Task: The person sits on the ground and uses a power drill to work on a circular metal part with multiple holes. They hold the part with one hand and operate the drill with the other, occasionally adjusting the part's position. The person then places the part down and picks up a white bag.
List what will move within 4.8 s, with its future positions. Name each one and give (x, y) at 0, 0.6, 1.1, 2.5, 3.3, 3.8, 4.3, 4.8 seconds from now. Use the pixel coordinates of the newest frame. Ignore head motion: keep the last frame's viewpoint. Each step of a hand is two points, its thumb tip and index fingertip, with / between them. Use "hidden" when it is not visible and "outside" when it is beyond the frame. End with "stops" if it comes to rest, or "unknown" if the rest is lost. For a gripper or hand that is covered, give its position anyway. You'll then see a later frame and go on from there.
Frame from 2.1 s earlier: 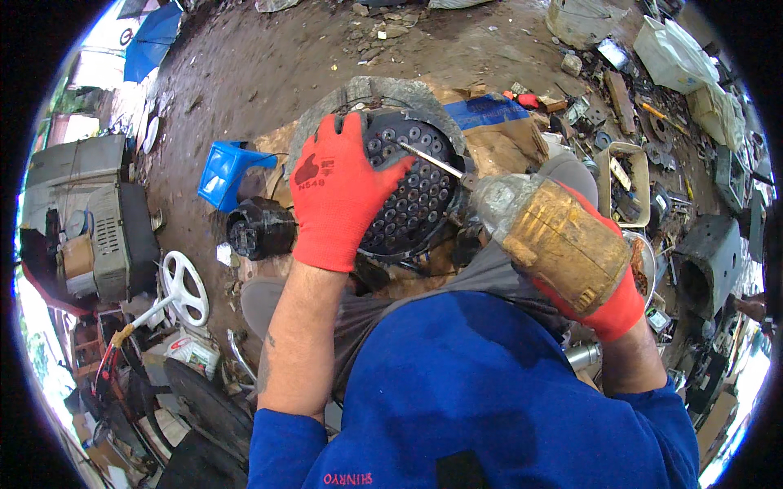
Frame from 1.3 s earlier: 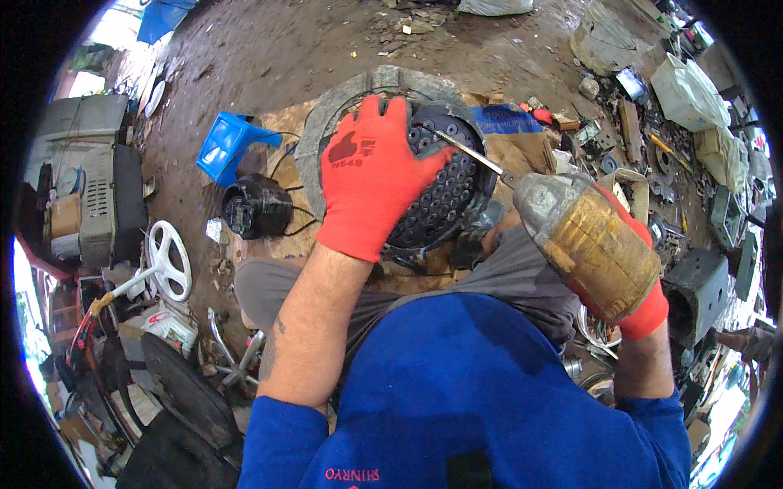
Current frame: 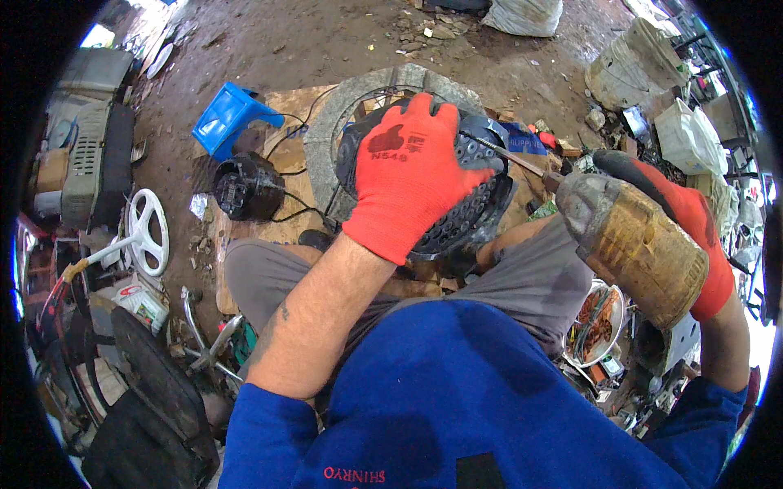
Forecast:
yellow cordless power drill: (630, 244) (633, 244) (609, 298) (612, 304) (606, 298) (604, 291) (596, 199) (476, 198)
round black LED light housing: (434, 183) (436, 183) (436, 187) (423, 175) (444, 175) (356, 164) (383, 141) (362, 160)
round black perforated cover plate: (443, 186) (446, 186) (447, 188) (427, 173) (446, 176) (350, 163) (382, 141) (359, 159)
left hand: (478, 165)/(444, 123) (474, 172)/(443, 116) (461, 174)/(443, 114) (452, 243)/(456, 227) (394, 161)/(374, 116) (273, 164)/(267, 145) (300, 135)/(296, 112) (281, 162)/(274, 135)
right hand: (617, 257)/(613, 161) (610, 260)/(614, 169) (588, 313)/(597, 231) (572, 327)/(586, 296) (569, 321)/(587, 275) (567, 314)/(581, 272) (566, 191)/(572, 169) (477, 150)/(455, 153)

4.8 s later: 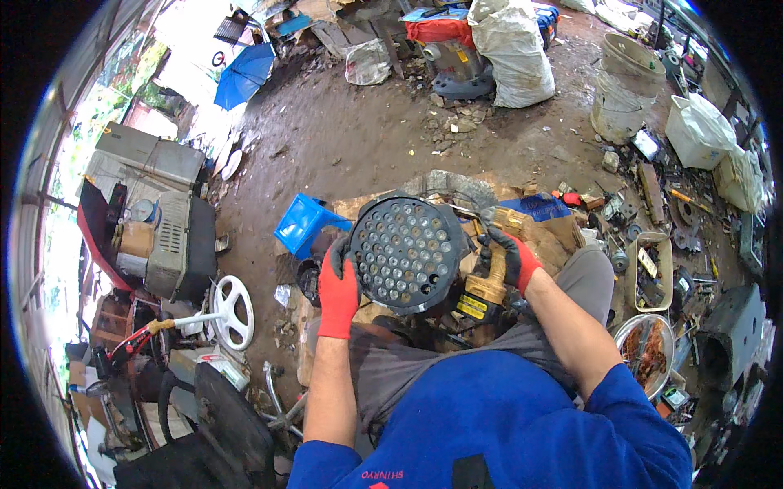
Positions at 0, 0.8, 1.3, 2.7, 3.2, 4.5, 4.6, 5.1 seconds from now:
yellow cordless power drill: (492, 267) (486, 285) (486, 285) (486, 285) (486, 285) (502, 254) (504, 253) (581, 241)
round black LED light housing: (405, 252) (417, 248) (415, 247) (405, 251) (391, 262) (392, 286) (392, 285) (399, 274)
round black perforated cover plate: (403, 252) (416, 247) (413, 246) (405, 250) (388, 258) (392, 286) (391, 285) (398, 273)
left hand: (349, 257)/(343, 239) (359, 248)/(353, 232) (362, 248)/(353, 232) (391, 276)/(369, 243) (413, 292)/(385, 233) (346, 249)/(354, 231) (347, 248)/(351, 231) (378, 263)/(353, 224)
right hand: (491, 229)/(477, 235) (504, 261)/(513, 241) (450, 283)/(448, 260) (455, 255)/(465, 204) (434, 266)/(436, 214) (493, 238)/(486, 242) (496, 243)/(491, 243) (556, 273)/(554, 239)

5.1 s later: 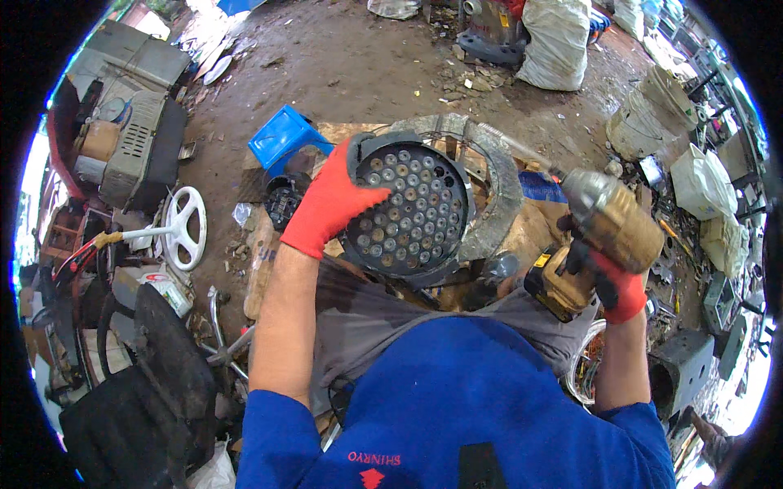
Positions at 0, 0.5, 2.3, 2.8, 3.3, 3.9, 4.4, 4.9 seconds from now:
yellow cordless power drill: (602, 232) (557, 256) (588, 265) (585, 263) (585, 261) (590, 250) (584, 249) (595, 234)
round black LED light housing: (405, 210) (410, 224) (427, 229) stops
round black perforated cover plate: (405, 209) (412, 223) (432, 230) stops
left hand: (385, 192)/(364, 140) (395, 210)/(376, 148) (434, 199)/(433, 147) (433, 196)/(434, 148) (432, 196)/(433, 149) (434, 197)/(436, 149) (437, 187)/(440, 149) (438, 180)/(444, 150)
right hand: (581, 256)/(583, 221) (536, 290)/(530, 258) (563, 295)/(565, 261) (559, 293)/(560, 259) (558, 290)/(560, 258) (570, 269)/(575, 232) (570, 273)/(563, 239) (576, 261)/(578, 223)

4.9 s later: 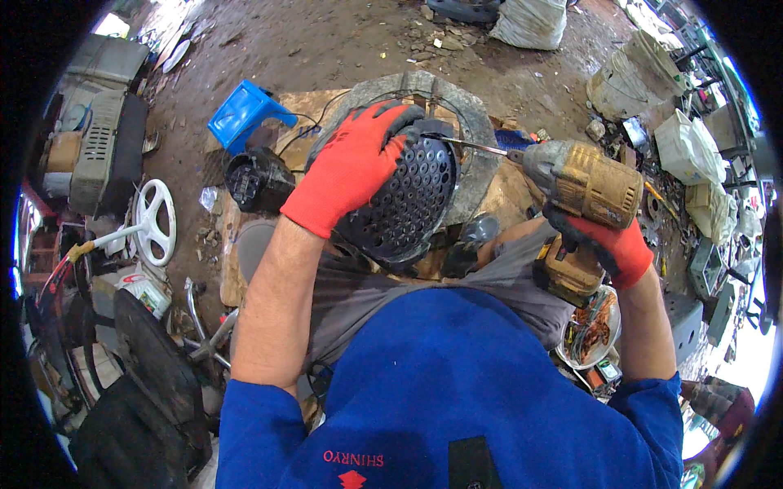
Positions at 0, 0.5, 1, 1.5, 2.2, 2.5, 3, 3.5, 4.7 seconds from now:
yellow cordless power drill: (585, 196) (577, 213) (580, 215) (580, 224) (588, 252) (580, 242) (575, 202) (584, 236) (405, 151)
round black LED light housing: (394, 196) (395, 198) (397, 197) (399, 198) (403, 191) (398, 191) (392, 190) (381, 195) (321, 200)
round black perforated cover plate: (400, 196) (401, 198) (401, 198) (405, 199) (408, 192) (404, 192) (399, 194) (386, 196) (323, 198)
left hand: (402, 141)/(407, 106) (403, 138)/(413, 112) (406, 138)/(410, 111) (409, 142)/(413, 112) (395, 150)/(410, 112) (403, 173)/(417, 124) (379, 159)/(381, 117) (316, 169)/(310, 132) (307, 204)/(286, 163)
right hand: (566, 227)/(566, 184) (556, 244)/(551, 209) (558, 246)/(551, 215) (556, 255)/(558, 219) (565, 280)/(576, 237) (557, 284)/(569, 225) (558, 223)/(573, 187) (569, 263)/(578, 219) (392, 177)/(408, 131)

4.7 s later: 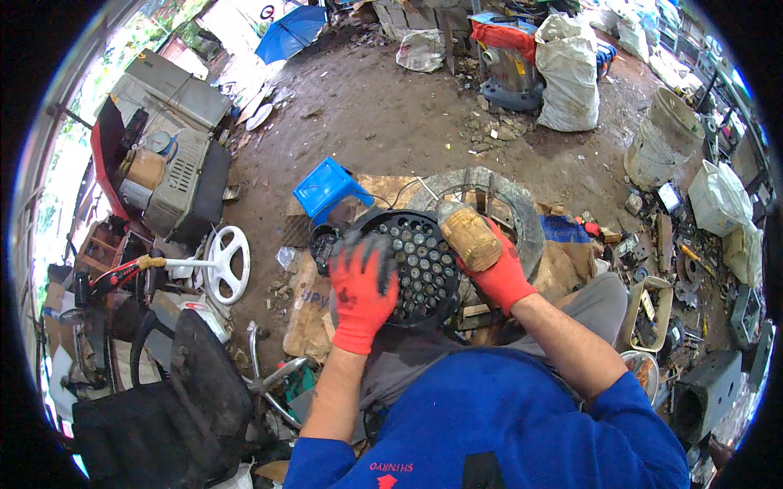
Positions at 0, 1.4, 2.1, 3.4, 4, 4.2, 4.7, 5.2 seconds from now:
left hand: (393, 271)/(382, 238) (419, 264)/(399, 230) (423, 245)/(398, 221) (395, 233)/(398, 201) (408, 229)/(415, 203) (408, 238)/(416, 212) (436, 246)/(424, 227) (432, 208)/(412, 201)
right hand: (458, 256)/(471, 221) (450, 259)/(465, 225) (450, 260)/(467, 223) (451, 256)/(465, 218) (456, 249)/(464, 218) (452, 239)/(457, 209) (452, 245)/(458, 216) (456, 232)/(459, 210)

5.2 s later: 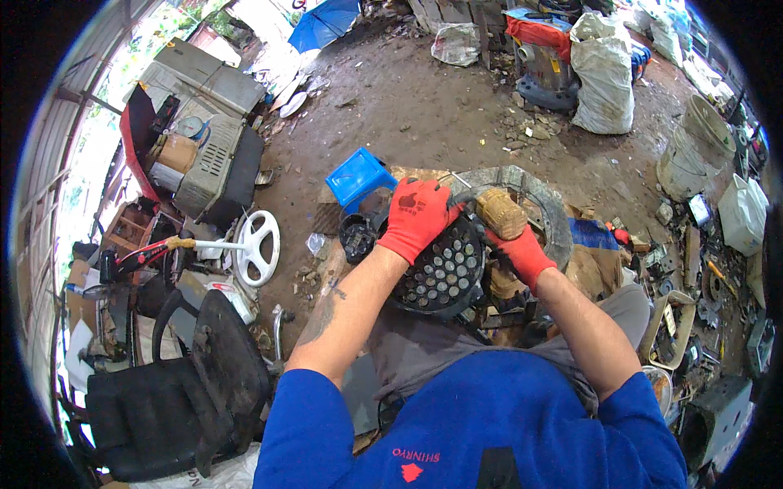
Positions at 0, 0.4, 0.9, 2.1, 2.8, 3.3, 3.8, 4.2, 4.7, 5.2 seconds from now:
yellow cordless power drill: (500, 226) (498, 231) (501, 235) (528, 253) (547, 246) stops
round black LED light housing: (436, 259) (425, 260) (428, 265) (434, 273) (452, 269) (451, 273) (449, 287) (448, 273) (450, 271) (456, 275)
round black perforated cover plate: (436, 262) (423, 262) (428, 267) (434, 273) (452, 269) (451, 276) (449, 287) (449, 271) (516, 262) (592, 265)
left hand: (460, 206)/(440, 199) (442, 219)/(441, 192) (444, 219)/(443, 204) (421, 227)/(425, 205) (432, 222)/(436, 200) (430, 208)/(435, 199) (438, 221)/(446, 213) (428, 214)/(435, 211) (431, 212)/(435, 206) (437, 238)/(445, 208)
right hand: (483, 232)/(487, 210) (484, 232)/(491, 211) (484, 235)/(491, 215) (552, 202)/(535, 212) (525, 230)/(537, 209) (443, 240)/(458, 216) (451, 250)/(463, 241) (470, 238)/(479, 232) (572, 216)/(563, 216) (630, 293)/(630, 273)

